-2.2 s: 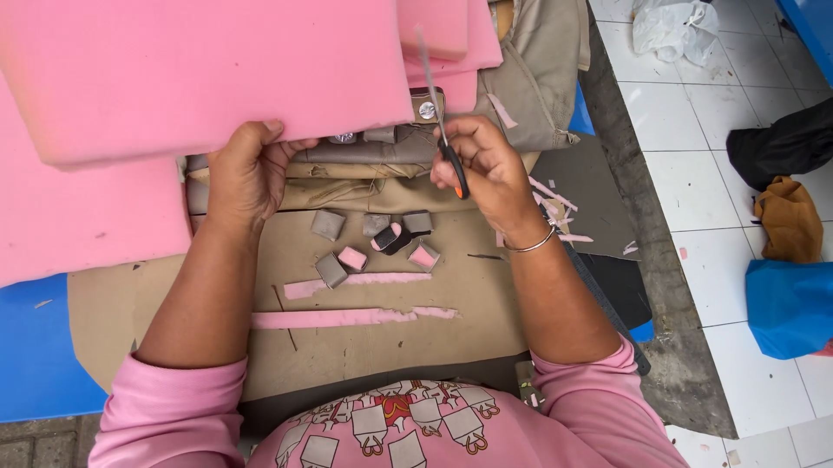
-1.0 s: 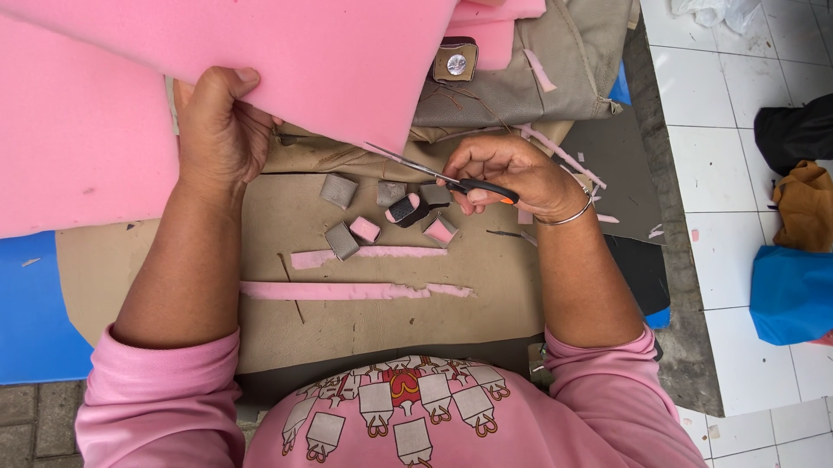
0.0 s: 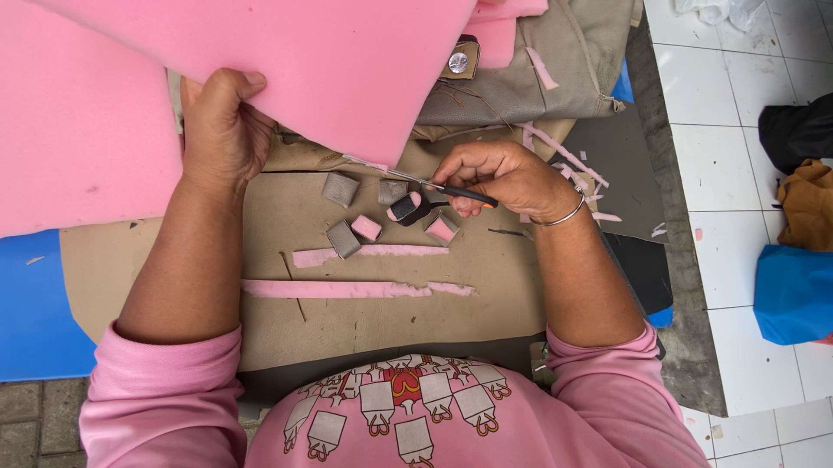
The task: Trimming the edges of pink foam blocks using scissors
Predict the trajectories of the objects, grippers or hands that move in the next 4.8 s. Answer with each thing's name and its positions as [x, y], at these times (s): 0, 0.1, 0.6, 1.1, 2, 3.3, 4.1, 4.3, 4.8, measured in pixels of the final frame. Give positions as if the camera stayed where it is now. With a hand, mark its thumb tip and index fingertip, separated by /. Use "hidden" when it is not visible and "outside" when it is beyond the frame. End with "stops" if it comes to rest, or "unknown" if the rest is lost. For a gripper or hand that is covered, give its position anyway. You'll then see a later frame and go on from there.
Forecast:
pink foam block: [286, 49] [285, 49] [278, 41] [276, 40] [292, 41] [305, 41] [321, 38] [337, 43] [345, 44]
black and orange scissors: [424, 183] [425, 194] [422, 182] [425, 173] [421, 176] [411, 165] [400, 162] [393, 161] [389, 164]
left hand: [250, 80]/[229, 22] [250, 79]/[229, 21] [252, 73]/[238, 35] [254, 72]/[250, 47] [270, 77]/[271, 57] [295, 84]/[292, 57] [274, 54]/[302, 38] [284, 61]/[302, 45] [289, 65]/[305, 43]
right hand: [454, 199]/[437, 185] [456, 208]/[435, 193] [443, 200]/[428, 184] [446, 190]/[431, 173] [444, 194]/[426, 181] [434, 183]/[424, 168] [419, 185]/[401, 166] [416, 180]/[421, 189] [415, 176]/[396, 182]

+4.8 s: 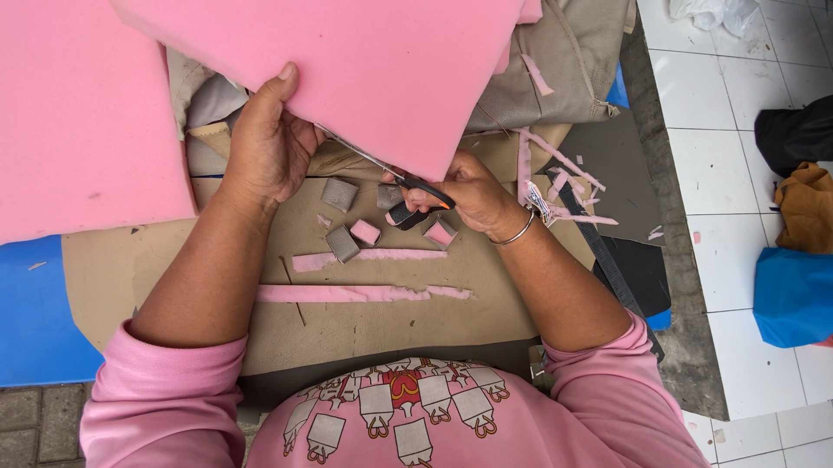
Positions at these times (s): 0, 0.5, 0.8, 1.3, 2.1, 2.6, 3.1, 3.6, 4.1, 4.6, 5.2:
pink foam block: [345, 52] [257, 31] [226, 28] outside [265, 6] [257, 14] [262, 15] outside outside outside outside
black and orange scissors: [388, 169] [399, 150] [407, 135] [501, 89] [508, 68] [478, 70] [436, 106] [416, 126] [433, 100] [420, 77] [433, 73]
left hand: [290, 73]/[305, 51] [251, 59]/[283, 42] [272, 68]/[276, 51] [207, 52]/[216, 25] [245, 76]/[213, 28] [223, 75]/[203, 36] [103, 53]/outside [355, 97]/[334, 70] [373, 72]/[359, 50] [369, 7]/[348, 3] outside
right hand: [414, 181]/[395, 187] [417, 172]/[406, 152] [417, 164]/[408, 137] [484, 129]/[485, 89] [486, 103]/[502, 65] [473, 117]/[488, 76] [436, 145]/[441, 114] [418, 157]/[423, 129] [430, 138]/[433, 104] [416, 110]/[421, 84] [435, 108]/[426, 76]

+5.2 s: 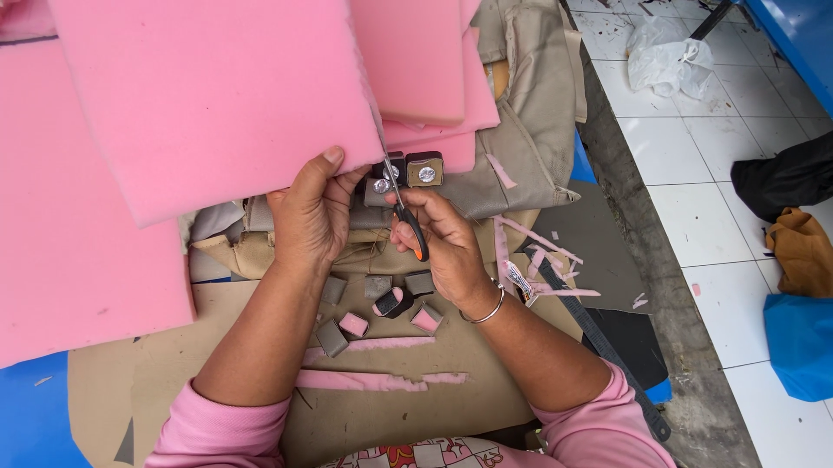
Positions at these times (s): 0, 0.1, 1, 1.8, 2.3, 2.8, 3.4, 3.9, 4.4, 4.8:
pink foam block: [219, 85] [218, 83] [273, 76] [296, 70] [320, 66] [330, 68] [325, 66] [329, 65] [341, 67] [358, 75]
black and orange scissors: [397, 195] [397, 194] [414, 186] [426, 182] [442, 174] [460, 170] [472, 164] [468, 161] [476, 158] [486, 160]
left hand: [338, 144]/[316, 130] [341, 145]/[318, 131] [379, 164]/[354, 151] [399, 170]/[373, 150] [413, 182]/[388, 155] [430, 189]/[412, 157] [386, 176]/[371, 146] [390, 176]/[376, 146] [396, 187]/[383, 155] [404, 193]/[391, 163]
right hand: [399, 224]/[392, 196] [399, 225]/[392, 196] [410, 213]/[404, 188] [418, 203]/[419, 181] [430, 195]/[434, 169] [447, 182]/[455, 150] [459, 180]/[461, 146] [452, 177]/[461, 154] [466, 174]/[473, 155] [473, 172]/[480, 156]

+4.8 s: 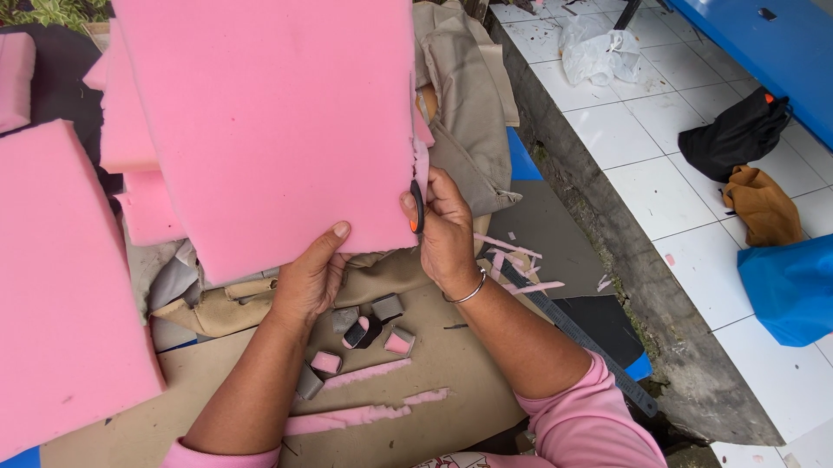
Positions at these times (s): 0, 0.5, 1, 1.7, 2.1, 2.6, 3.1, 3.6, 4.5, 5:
pink foam block: [280, 124] [296, 124] [303, 132] [288, 208] [291, 213] [289, 213] [288, 222] [290, 225] [301, 230] [292, 232]
black and orange scissors: [415, 179] [424, 172] [426, 165] [409, 215] [413, 224] [411, 228] [412, 229] [414, 227] [419, 224] [412, 228]
left hand: [347, 224]/[331, 197] [354, 231]/[345, 208] [356, 248]/[354, 222] [256, 264]/[225, 229] [259, 267]/[227, 235] [256, 274]/[231, 227] [260, 286]/[248, 239] [266, 293]/[261, 246] [265, 304]/[268, 265] [255, 279]/[242, 240]
right hand: [405, 192]/[410, 176] [413, 183]/[417, 169] [416, 173]/[420, 157] [403, 231]/[403, 218] [410, 240]/[407, 228] [407, 248]/[402, 236] [407, 249]/[403, 234] [410, 246]/[406, 231] [413, 244]/[411, 221] [409, 249]/[402, 227]

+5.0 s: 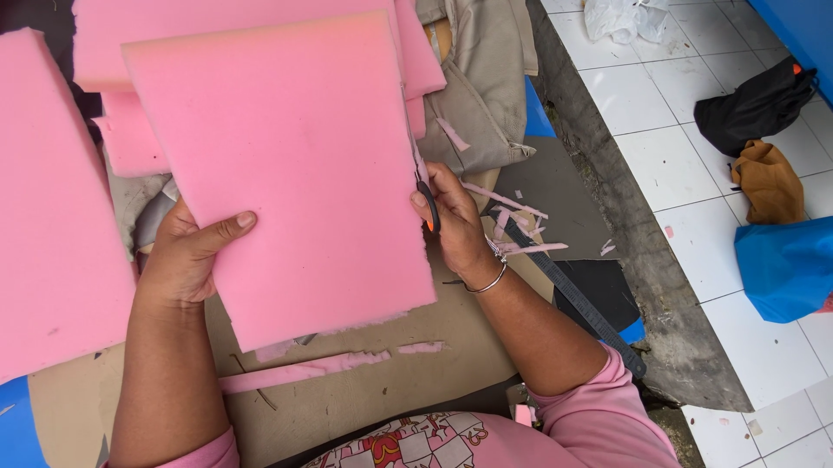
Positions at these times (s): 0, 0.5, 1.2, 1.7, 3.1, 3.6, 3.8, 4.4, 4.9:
pink foam block: [289, 172] [295, 185] [310, 202] [320, 218] [299, 200] [315, 208] stops
black and orange scissors: [419, 174] [420, 175] [428, 170] [433, 165] [423, 172] [428, 165] [425, 168] [439, 147] [427, 160]
left hand: [249, 219]/[234, 176] [260, 230]/[256, 194] [273, 243]/[276, 206] [276, 251]/[285, 214] [260, 237]/[262, 202] [275, 251]/[283, 212] [274, 254]/[284, 214] [267, 247]/[273, 208] [273, 251]/[281, 211]
right hand: [416, 196]/[408, 173] [415, 194]/[411, 180] [421, 190]/[419, 164] [424, 184]/[417, 168] [415, 191]/[422, 161] [419, 191]/[423, 174] [415, 193]/[419, 172] [425, 183]/[429, 155] [415, 191]/[423, 168]

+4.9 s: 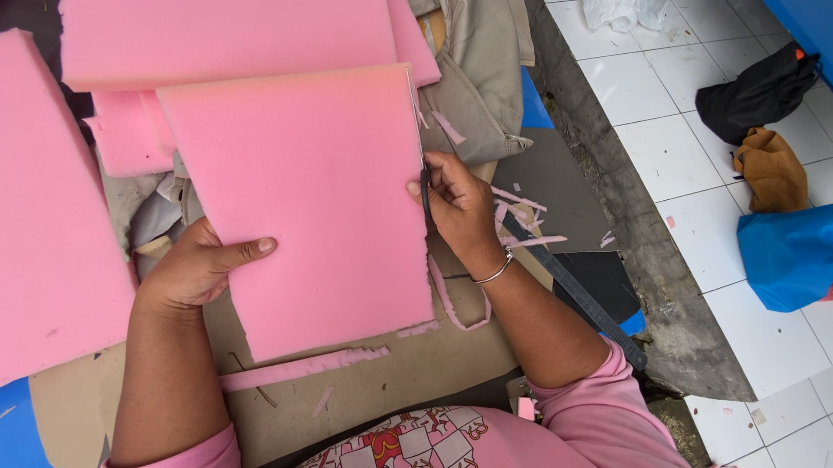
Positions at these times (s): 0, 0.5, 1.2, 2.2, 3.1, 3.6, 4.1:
pink foam block: [307, 205] [314, 215] [277, 173] [243, 135] [228, 138] [239, 140] [254, 147]
black and orange scissors: [422, 153] [423, 156] [432, 146] [410, 161] stops
left hand: [269, 248]/[276, 208] [271, 254]/[283, 215] [245, 231]/[244, 196] [229, 210]/[218, 167] [233, 213]/[224, 172] [241, 216]/[234, 176] [252, 223]/[249, 181]
right hand: [411, 185]/[418, 162] [412, 183]/[418, 162] [422, 176]/[428, 144] [403, 197]/[411, 165] [420, 197]/[411, 165] [426, 199]/[413, 165] [428, 200]/[417, 168]

